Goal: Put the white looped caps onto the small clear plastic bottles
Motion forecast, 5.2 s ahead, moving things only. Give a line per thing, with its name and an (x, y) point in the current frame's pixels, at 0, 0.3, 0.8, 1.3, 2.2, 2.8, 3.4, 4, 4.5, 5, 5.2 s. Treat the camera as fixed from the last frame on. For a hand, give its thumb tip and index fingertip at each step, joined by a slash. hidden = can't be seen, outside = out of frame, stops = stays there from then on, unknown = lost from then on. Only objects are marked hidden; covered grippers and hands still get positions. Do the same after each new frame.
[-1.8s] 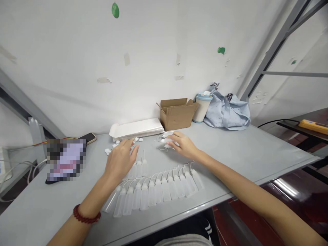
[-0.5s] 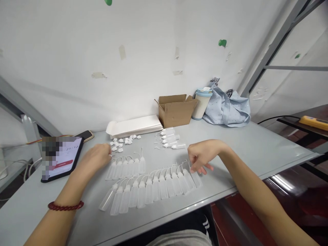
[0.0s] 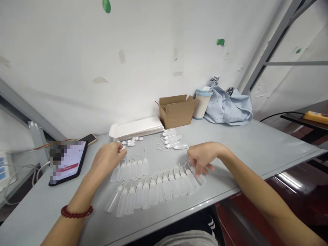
small clear plastic bottle: (200, 178) (200, 175) (175, 156) (165, 160) (163, 160) (163, 161) (163, 160) (163, 156) (164, 155) (164, 157) (165, 159)
white looped cap: hidden (136, 148) (154, 154) (157, 155) (158, 157) (157, 159) (158, 158) (156, 156) (159, 155) (159, 158) (160, 160)
right hand: (198, 180)/(206, 173) (199, 178)/(205, 171) (179, 160)/(178, 159) (168, 169)/(167, 169) (163, 165)/(165, 170) (163, 163)/(165, 170) (163, 162)/(163, 168) (161, 162)/(159, 155) (163, 151)/(167, 160) (166, 154)/(166, 162) (163, 152)/(174, 162)

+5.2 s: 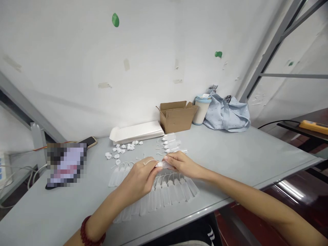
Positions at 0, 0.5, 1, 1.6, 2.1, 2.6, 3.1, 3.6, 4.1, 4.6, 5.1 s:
small clear plastic bottle: (165, 164) (167, 149) (172, 146) hidden hidden hidden hidden hidden hidden hidden hidden
small clear plastic bottle: (193, 187) (193, 187) (193, 187) (193, 187) (197, 185) (170, 159) (166, 167) (161, 162) (162, 163) (162, 163) (162, 160)
white looped cap: (159, 165) (161, 151) (166, 147) hidden hidden hidden hidden hidden hidden hidden hidden
white looped cap: hidden hidden hidden (119, 160) (120, 153) (154, 165) (157, 163) (154, 161) stops
left hand: (159, 167)/(157, 176) (152, 159)/(154, 153) (113, 146)/(115, 147) (114, 161)/(121, 160) (120, 154)/(119, 156) (159, 167)/(157, 167) (160, 165)/(160, 166) (156, 158)/(152, 171) (156, 161)/(158, 162) (157, 162)/(159, 165) (157, 161)/(158, 162)
right hand: (163, 157)/(174, 167) (169, 144)/(171, 153) (173, 140)/(168, 139) (166, 152)/(164, 155) (193, 189)/(204, 182) (171, 163)/(172, 167) (167, 173)/(167, 176) (163, 165)/(154, 159) (165, 163)/(153, 159) (165, 164)/(158, 166) (165, 156)/(166, 155)

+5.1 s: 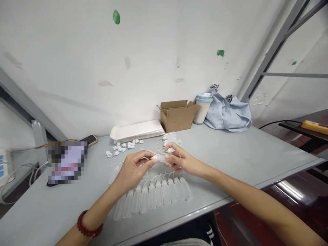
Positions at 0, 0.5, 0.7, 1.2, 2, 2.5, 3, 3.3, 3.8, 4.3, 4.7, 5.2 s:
white looped cap: (155, 158) (156, 163) (157, 162) (155, 160) (156, 160) (157, 163) (154, 158) (157, 161) (156, 160) (159, 165) (156, 162) (155, 162)
left hand: (157, 159)/(158, 161) (158, 164)/(157, 170) (158, 163)/(159, 165) (157, 159)/(154, 168) (159, 162)/(159, 165) (157, 165)/(162, 167) (157, 156)/(154, 171) (158, 164)/(158, 171) (159, 159)/(156, 175) (162, 167)/(154, 179) (158, 163)/(149, 174) (160, 163)/(151, 173)
right hand: (165, 155)/(166, 153) (164, 161)/(166, 160) (164, 156)/(168, 158) (164, 164)/(165, 162) (166, 156)/(167, 159) (165, 155)/(167, 159) (162, 163)/(161, 156) (164, 155)/(172, 163) (165, 163)/(159, 159) (164, 155)/(171, 164) (161, 160)/(164, 162) (162, 158)/(167, 166)

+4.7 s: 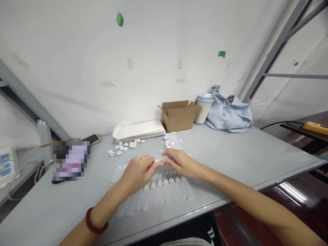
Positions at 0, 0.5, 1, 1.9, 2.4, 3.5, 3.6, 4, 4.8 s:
small clear plastic bottle: (163, 159) (162, 160) (175, 139) (173, 138) (173, 138) hidden hidden hidden hidden
small clear plastic bottle: (188, 188) (188, 188) (188, 188) (188, 188) (188, 189) (169, 157) (170, 159) (167, 158) (166, 160)
white looped cap: (157, 161) (157, 161) (168, 139) (166, 141) (166, 141) hidden hidden hidden hidden
white looped cap: hidden hidden hidden hidden (130, 151) (162, 162) (163, 161) (160, 158) (161, 161)
left hand: (160, 162)/(151, 173) (161, 162)/(153, 171) (121, 153)/(124, 152) (121, 155)/(124, 154) (131, 152)/(131, 152) (166, 164)/(167, 163) (166, 163)/(167, 159) (163, 159)/(164, 162) (163, 162)/(153, 174)
right hand: (163, 159)/(165, 161) (164, 157)/(169, 165) (177, 138)/(173, 136) (179, 132)/(179, 128) (186, 189)/(201, 190) (167, 159)/(170, 156) (166, 160)/(169, 157) (164, 161)/(167, 158) (167, 162)/(164, 161)

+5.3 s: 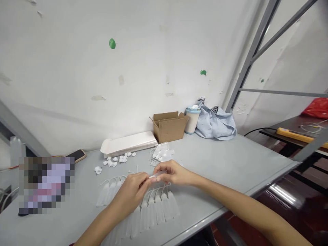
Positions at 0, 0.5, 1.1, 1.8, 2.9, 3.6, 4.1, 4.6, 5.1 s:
small clear plastic bottle: (159, 175) (160, 174) (161, 175) (157, 169) (156, 170) (158, 174) (158, 165) (159, 173) (158, 159)
white looped cap: (152, 177) (154, 176) (155, 176) (153, 171) (151, 173) (152, 177) (152, 168) (155, 177) (154, 163)
left hand: (154, 176)/(145, 192) (156, 179)/(156, 177) (157, 179)/(157, 182) (154, 171)/(156, 181) (153, 170)/(152, 188) (155, 173)/(155, 190) (152, 170)/(149, 182) (156, 173)/(149, 194) (143, 163)/(142, 177)
right hand: (157, 180)/(156, 179) (156, 170)/(164, 179) (155, 168)/(159, 172) (157, 167)/(159, 174) (159, 171)/(156, 170) (159, 171)/(155, 171) (162, 163)/(159, 163) (159, 164)/(167, 174) (162, 154)/(163, 162)

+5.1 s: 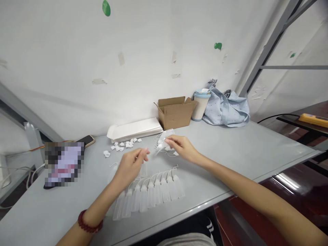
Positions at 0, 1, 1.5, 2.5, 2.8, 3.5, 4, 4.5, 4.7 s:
small clear plastic bottle: (162, 145) (168, 141) hidden hidden hidden hidden hidden hidden hidden
small clear plastic bottle: (179, 187) (179, 187) (179, 187) (168, 150) (162, 159) stops
white looped cap: hidden hidden (120, 151) (150, 152) (155, 156) (157, 158) stops
left hand: (147, 149)/(147, 161) (123, 149)/(122, 149) (121, 152)/(121, 155) (151, 151)/(151, 154) (157, 156)/(157, 157) (159, 159)/(158, 160) (159, 159)/(158, 162) (159, 160)/(157, 159) (159, 159)/(156, 169)
right hand: (166, 140)/(167, 148) (167, 145)/(165, 145) (178, 161)/(186, 162) (166, 156)/(173, 156) (159, 165)/(168, 162) (159, 165)/(168, 164) (159, 166)/(166, 163) (159, 164)/(166, 161) (159, 164)/(166, 161)

